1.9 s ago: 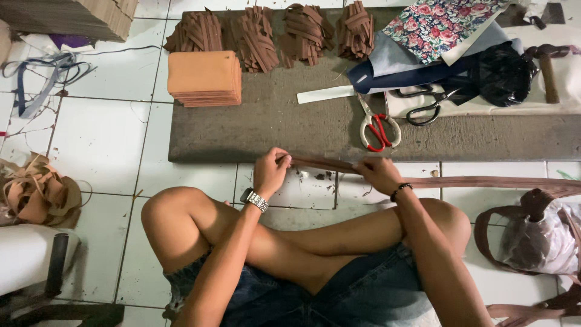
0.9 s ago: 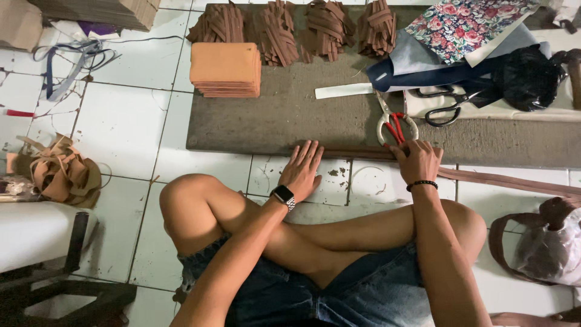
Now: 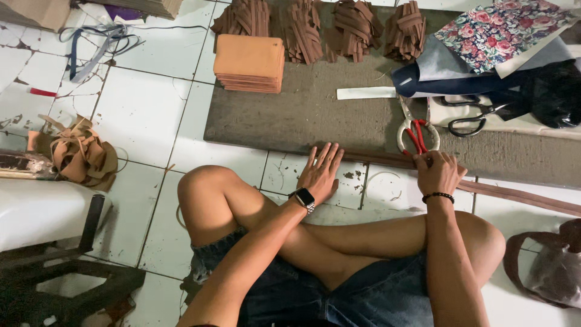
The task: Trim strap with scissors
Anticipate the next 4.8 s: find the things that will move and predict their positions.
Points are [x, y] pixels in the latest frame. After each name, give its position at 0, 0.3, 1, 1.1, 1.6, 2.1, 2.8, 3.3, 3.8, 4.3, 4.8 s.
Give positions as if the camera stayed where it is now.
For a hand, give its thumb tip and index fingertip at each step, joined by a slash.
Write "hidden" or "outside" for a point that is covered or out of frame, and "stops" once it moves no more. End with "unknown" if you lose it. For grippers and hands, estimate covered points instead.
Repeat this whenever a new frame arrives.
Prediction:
long brown zipper strap: [472, 186] [473, 187] [472, 187] [473, 187] [468, 183] [478, 181] [511, 184] [514, 187] [506, 182] [512, 176] [513, 159]
red and white handled scissors: [413, 129] [413, 129] [413, 129] [413, 129] [413, 129] [410, 124] [465, 141] [498, 138] stops
left hand: [335, 180]/[341, 151] [337, 181]/[343, 153] [336, 180]/[344, 152] [336, 180]/[343, 152] [338, 184]/[345, 151] [337, 183]/[346, 151] [340, 182]/[348, 150] [339, 181]/[348, 150] [341, 182]/[349, 149] [344, 182]/[353, 149] [348, 174]/[356, 147]
right hand: [417, 158]/[423, 160] [421, 159]/[425, 160] [420, 159]/[424, 160] [420, 159]/[424, 161] [410, 150]/[418, 140] [413, 136]/[413, 119] [454, 153]/[465, 128] [484, 149]/[486, 149] [430, 165]/[435, 162] [547, 168]/[565, 195] [574, 150]/outside

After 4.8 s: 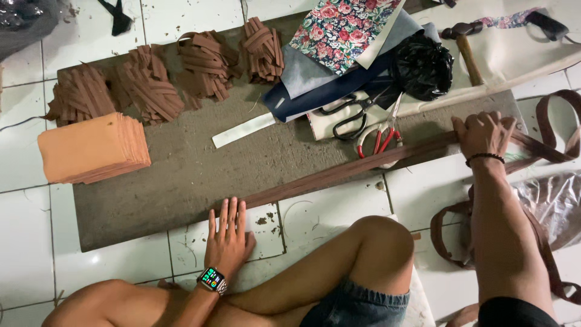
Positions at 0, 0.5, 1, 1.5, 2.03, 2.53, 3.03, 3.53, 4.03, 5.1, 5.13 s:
long brown zipper strap: [399, 153] [376, 158] [394, 150] [386, 152] [391, 154] [419, 152] [424, 154] [409, 151] [389, 162] [363, 177] [364, 177]
red and white handled scissors: [383, 133] [382, 132] [420, 80] [284, 149] [271, 146] stops
right hand: [454, 116]/[470, 125] [376, 127]/[399, 131] [419, 82]/[430, 75] [289, 142]/[293, 142] [418, 140]/[424, 129] [524, 141]/[527, 138] [549, 110]/[541, 120] [528, 100]/[531, 101] [319, 195]/[319, 165] [283, 220]/[280, 185] [283, 220]/[280, 185]

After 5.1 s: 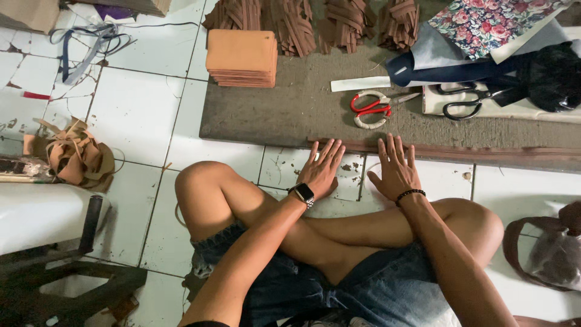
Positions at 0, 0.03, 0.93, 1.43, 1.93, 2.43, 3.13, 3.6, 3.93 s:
left hand: [332, 175]/[343, 148] [332, 174]/[343, 147] [329, 168]/[340, 145] [332, 168]/[341, 145] [333, 166]/[341, 144] [333, 164]/[341, 142] [340, 162]/[352, 142] [344, 172]/[354, 145] [343, 174]/[353, 142]
right hand: [369, 174]/[380, 141] [369, 174]/[380, 141] [374, 171]/[380, 141] [374, 170]/[380, 141] [375, 172]/[380, 141] [375, 171]/[381, 141] [376, 172]/[381, 141] [374, 167]/[384, 137] [369, 106]/[378, 107]

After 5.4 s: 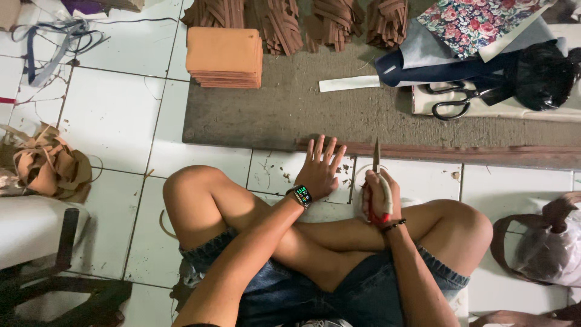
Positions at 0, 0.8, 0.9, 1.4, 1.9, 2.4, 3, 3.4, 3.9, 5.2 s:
long brown zipper strap: [461, 153] [470, 166] [476, 162] [472, 164] [477, 164] [466, 162] [468, 159] stops
red and white handled scissors: [379, 183] [404, 198] [397, 195] [372, 193] [377, 192] [378, 193] [371, 198] [374, 192] [378, 192] [393, 163]
left hand: [334, 177]/[345, 146] [335, 186]/[346, 151] [337, 186]/[347, 150] [333, 189]/[347, 149] [331, 185]/[349, 152] [331, 185]/[346, 151] [331, 179]/[344, 149] [335, 180]/[347, 148] [335, 179]/[347, 148] [338, 168]/[347, 145]
right hand: [369, 171]/[364, 185] [397, 178]/[394, 180] [389, 181]/[386, 182] [360, 204]/[371, 185] [367, 190]/[367, 187] [361, 191]/[361, 195] [356, 196]/[358, 203] [361, 185]/[362, 196] [363, 184]/[361, 194] [389, 163]/[394, 146]

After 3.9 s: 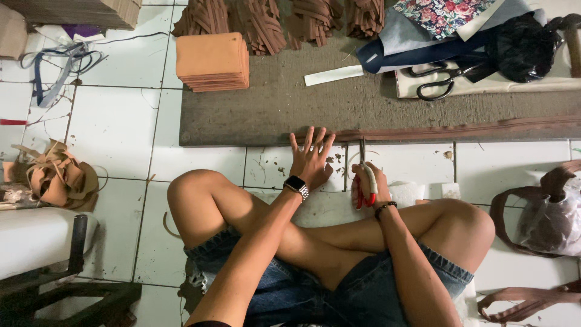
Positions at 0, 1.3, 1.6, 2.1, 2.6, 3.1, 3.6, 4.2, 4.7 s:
red and white handled scissors: [365, 173] [379, 144] [385, 137] [387, 138] [388, 140] [390, 141] [393, 141] [397, 141] [391, 121]
left hand: [326, 167]/[333, 135] [327, 155]/[333, 132] [328, 149]/[331, 127] [329, 156]/[334, 131] [327, 161]/[333, 133] stops
right hand: [351, 166]/[351, 177] [376, 145]/[379, 128] [385, 142]/[389, 125] [386, 141]/[391, 134] [386, 144]/[392, 135] [388, 145]/[393, 137] [388, 142]/[397, 137] [392, 142]/[400, 135] [384, 123]/[392, 108]

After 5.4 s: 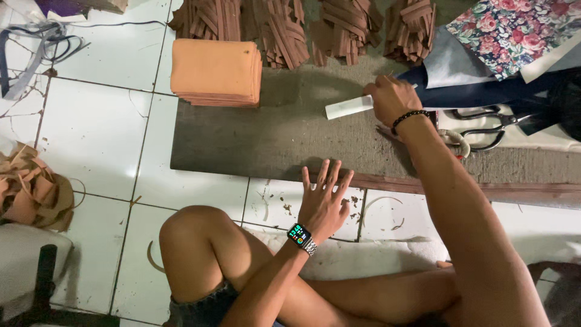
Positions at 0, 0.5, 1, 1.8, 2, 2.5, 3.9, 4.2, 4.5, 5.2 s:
long brown zipper strap: [497, 192] [501, 188] [500, 193] [508, 204] [509, 204] [503, 203] [490, 198] [488, 195] [486, 192] [481, 187]
short white strip: [354, 106] [327, 82] [325, 89] stops
thin small stick: hidden [368, 84] [363, 96] [403, 173] [411, 164] [393, 202] [395, 192] [404, 196] [395, 198] [390, 200]
left hand: [346, 203]/[352, 173] [351, 192]/[355, 159] [342, 188]/[351, 156] [325, 188]/[335, 173] [338, 206]/[351, 184] [364, 187]/[364, 161] [361, 183]/[364, 159] [361, 182]/[364, 159] [365, 179]/[363, 158] [369, 179]/[363, 157]
right hand: [378, 98]/[370, 93] [378, 68]/[363, 66] [369, 101]/[375, 96] [398, 182]/[397, 182] [406, 175]/[401, 178] [391, 199]/[383, 202] [383, 190]/[384, 188] [388, 191]/[385, 193] [377, 194]/[379, 191] [377, 193]/[379, 196]

